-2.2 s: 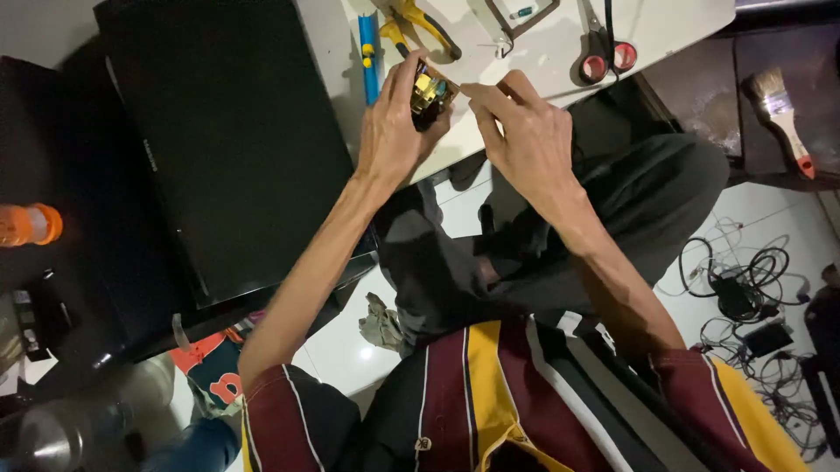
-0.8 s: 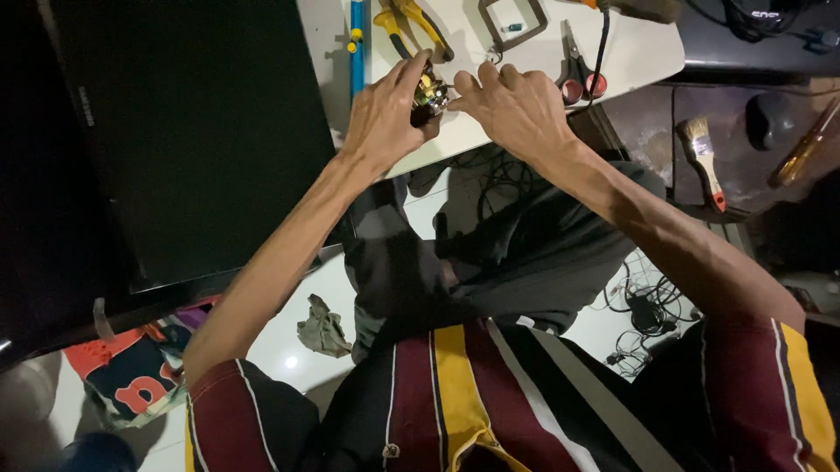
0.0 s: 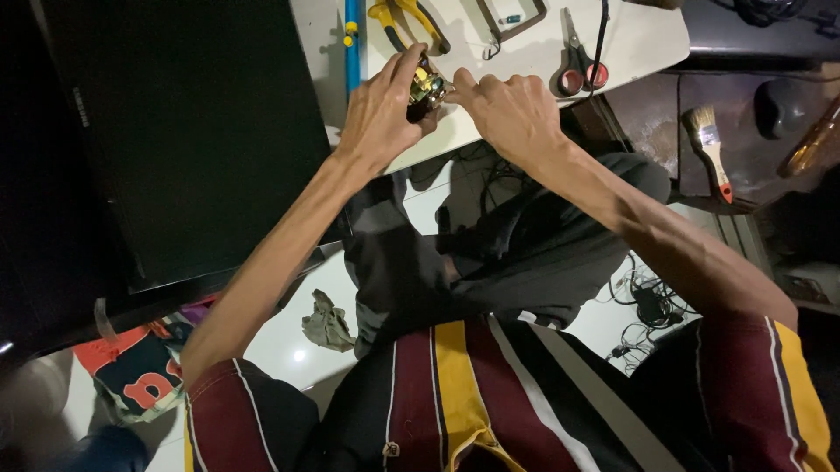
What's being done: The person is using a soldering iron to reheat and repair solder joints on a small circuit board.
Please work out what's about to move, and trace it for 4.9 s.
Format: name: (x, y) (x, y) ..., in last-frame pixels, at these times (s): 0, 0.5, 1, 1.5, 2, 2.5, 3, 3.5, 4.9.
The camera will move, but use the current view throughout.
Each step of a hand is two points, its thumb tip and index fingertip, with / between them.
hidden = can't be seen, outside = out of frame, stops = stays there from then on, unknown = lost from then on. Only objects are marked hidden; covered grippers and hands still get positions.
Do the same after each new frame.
right hand: (449, 100)/(477, 83) (450, 94)/(483, 78) (474, 87)/(486, 87) (448, 88)/(484, 70) (465, 86)/(480, 73) (475, 86)/(486, 81) (453, 99)/(470, 82) (456, 96)/(474, 83) (449, 100)/(441, 86)

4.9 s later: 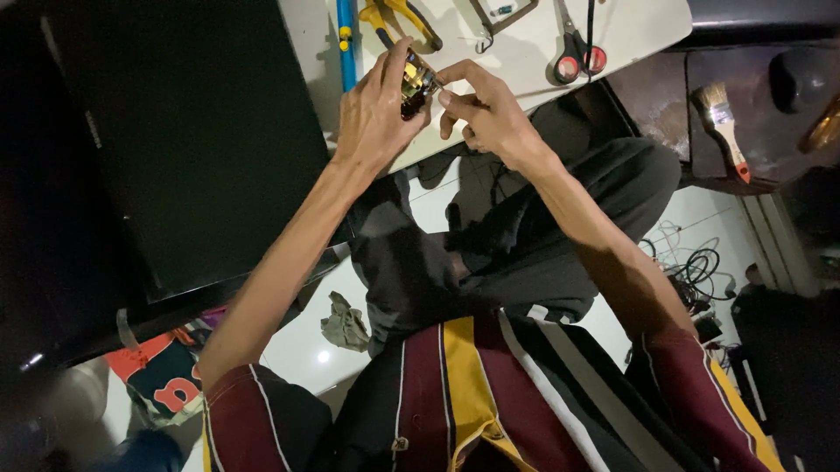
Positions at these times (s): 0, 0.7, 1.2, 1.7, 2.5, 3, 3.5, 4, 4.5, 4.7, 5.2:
small circuit board with yellow transformer: (416, 83) (414, 84) (407, 83) (412, 76) (393, 75) (417, 85) (453, 108) stops
screwdriver with translucent amber handle: (462, 101) (456, 97) (464, 94) (474, 91) (496, 96) (489, 120) (512, 156) (503, 163) (493, 144) stops
left hand: (416, 106)/(404, 37) (422, 107)/(403, 38) (428, 106)/(400, 35) (432, 102)/(413, 36) (429, 86)/(386, 36) (436, 110)/(413, 25) (445, 134)/(463, 94) (440, 131)/(468, 86) (447, 108)/(468, 83) stops
right hand: (442, 95)/(434, 82) (442, 98)/(435, 86) (458, 79)/(453, 62) (420, 93)/(443, 74) (489, 105)/(463, 71) (487, 138)/(471, 103) (508, 163)/(506, 141) (500, 174)/(498, 147) (497, 167)/(493, 141) stops

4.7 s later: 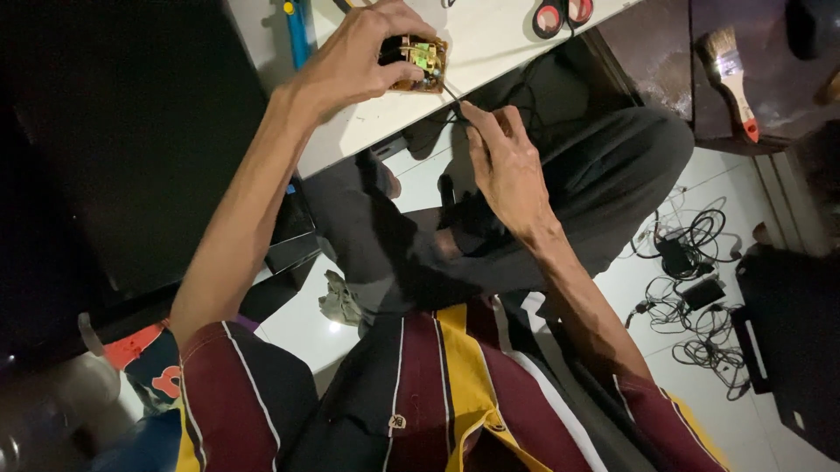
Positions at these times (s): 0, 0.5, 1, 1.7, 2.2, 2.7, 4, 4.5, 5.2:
screwdriver with translucent amber handle: (466, 110) (462, 105) (455, 100) (463, 106) (465, 104) (456, 97) (470, 113) (478, 109) (486, 101)
right hand: (472, 136)/(465, 106) (473, 134)/(464, 105) (477, 132)/(463, 101) (470, 125)/(461, 105) (473, 119)/(462, 102) (477, 118)/(463, 94) (469, 125)/(460, 103) (476, 118)/(462, 98) (481, 110)/(469, 95)

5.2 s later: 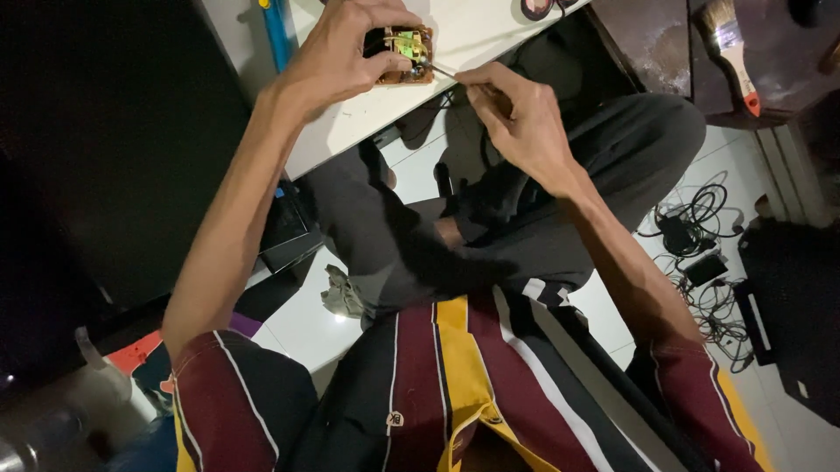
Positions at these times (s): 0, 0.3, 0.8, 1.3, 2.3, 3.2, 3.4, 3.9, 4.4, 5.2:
screwdriver with translucent amber handle: (480, 87) (481, 90) (481, 88) (482, 79) (479, 94) (494, 90) (512, 76) outside outside outside
left hand: (402, 64)/(416, 25) (405, 66)/(418, 28) (402, 62)/(418, 24) (399, 61)/(415, 27) (402, 61)/(416, 22) (404, 52)/(425, 16) (411, 54)/(427, 13) (421, 62)/(442, 14) (393, 41)/(415, 5) (377, 20)/(374, 7)
right hand: (475, 97)/(462, 81) (479, 96)/(464, 75) (476, 92)/(467, 76) (472, 85)/(461, 69) (466, 97)/(457, 83) (497, 96)/(480, 78) (501, 82)/(503, 54) (419, 0)/outside outside outside

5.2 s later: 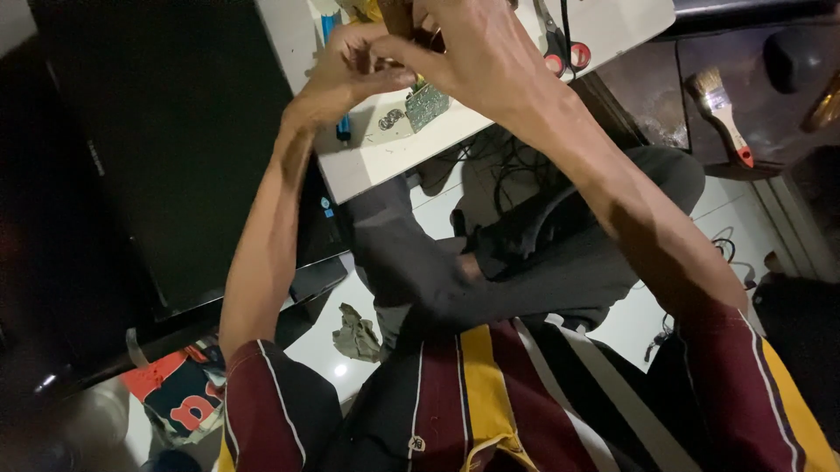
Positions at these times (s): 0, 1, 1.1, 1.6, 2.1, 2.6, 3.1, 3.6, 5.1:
small circuit board with yellow transformer: (427, 104) (427, 95) (427, 94) (424, 92) (423, 93) (423, 90) (419, 86) (419, 87) (413, 79)
screwdriver with translucent amber handle: (398, 24) (368, 66) (369, 69) (367, 76) (368, 81) (364, 77) (364, 81) (369, 86) (353, 73)
left hand: (411, 82)/(409, 72) (407, 82)/(406, 76) (410, 84)/(405, 76) (404, 88)/(404, 75) (407, 89)/(402, 80) (395, 81)/(395, 71) (391, 84)/(395, 77) (397, 89)/(397, 78) (383, 77)/(386, 77)
right hand: (386, 47)/(402, 29) (412, 120)/(437, 55) (412, 119)/(437, 51) (413, 122)/(436, 47) (405, 118)/(430, 40) (408, 117)/(430, 41) (402, 119)/(434, 41) (404, 119)/(430, 45) outside

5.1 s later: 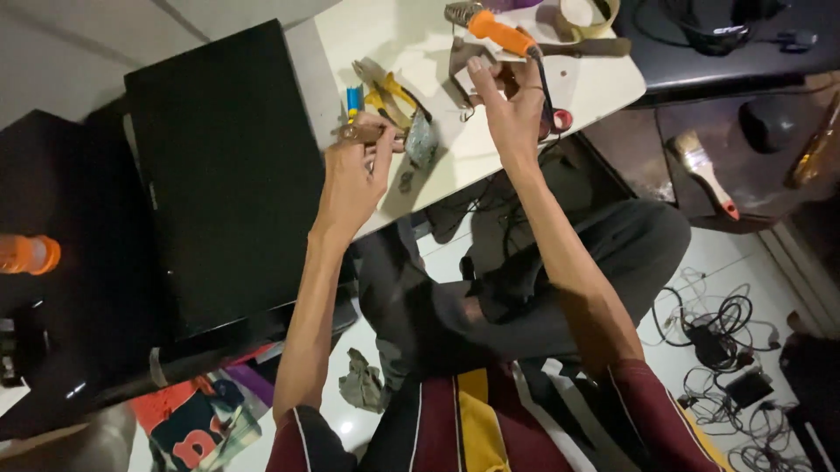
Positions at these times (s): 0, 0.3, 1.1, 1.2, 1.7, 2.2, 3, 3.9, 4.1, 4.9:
orange soldering iron: (491, 28) (489, 31) (514, 152) (510, 160) (505, 163) (503, 160) (502, 159) (496, 157) stops
right hand: (475, 69)/(508, 32) (485, 50)/(496, 22) (542, 164)/(539, 148) (541, 170)/(534, 155) (537, 171)/(530, 156) (535, 166)/(524, 152) (535, 163)/(523, 152) (536, 159)/(516, 151) stops

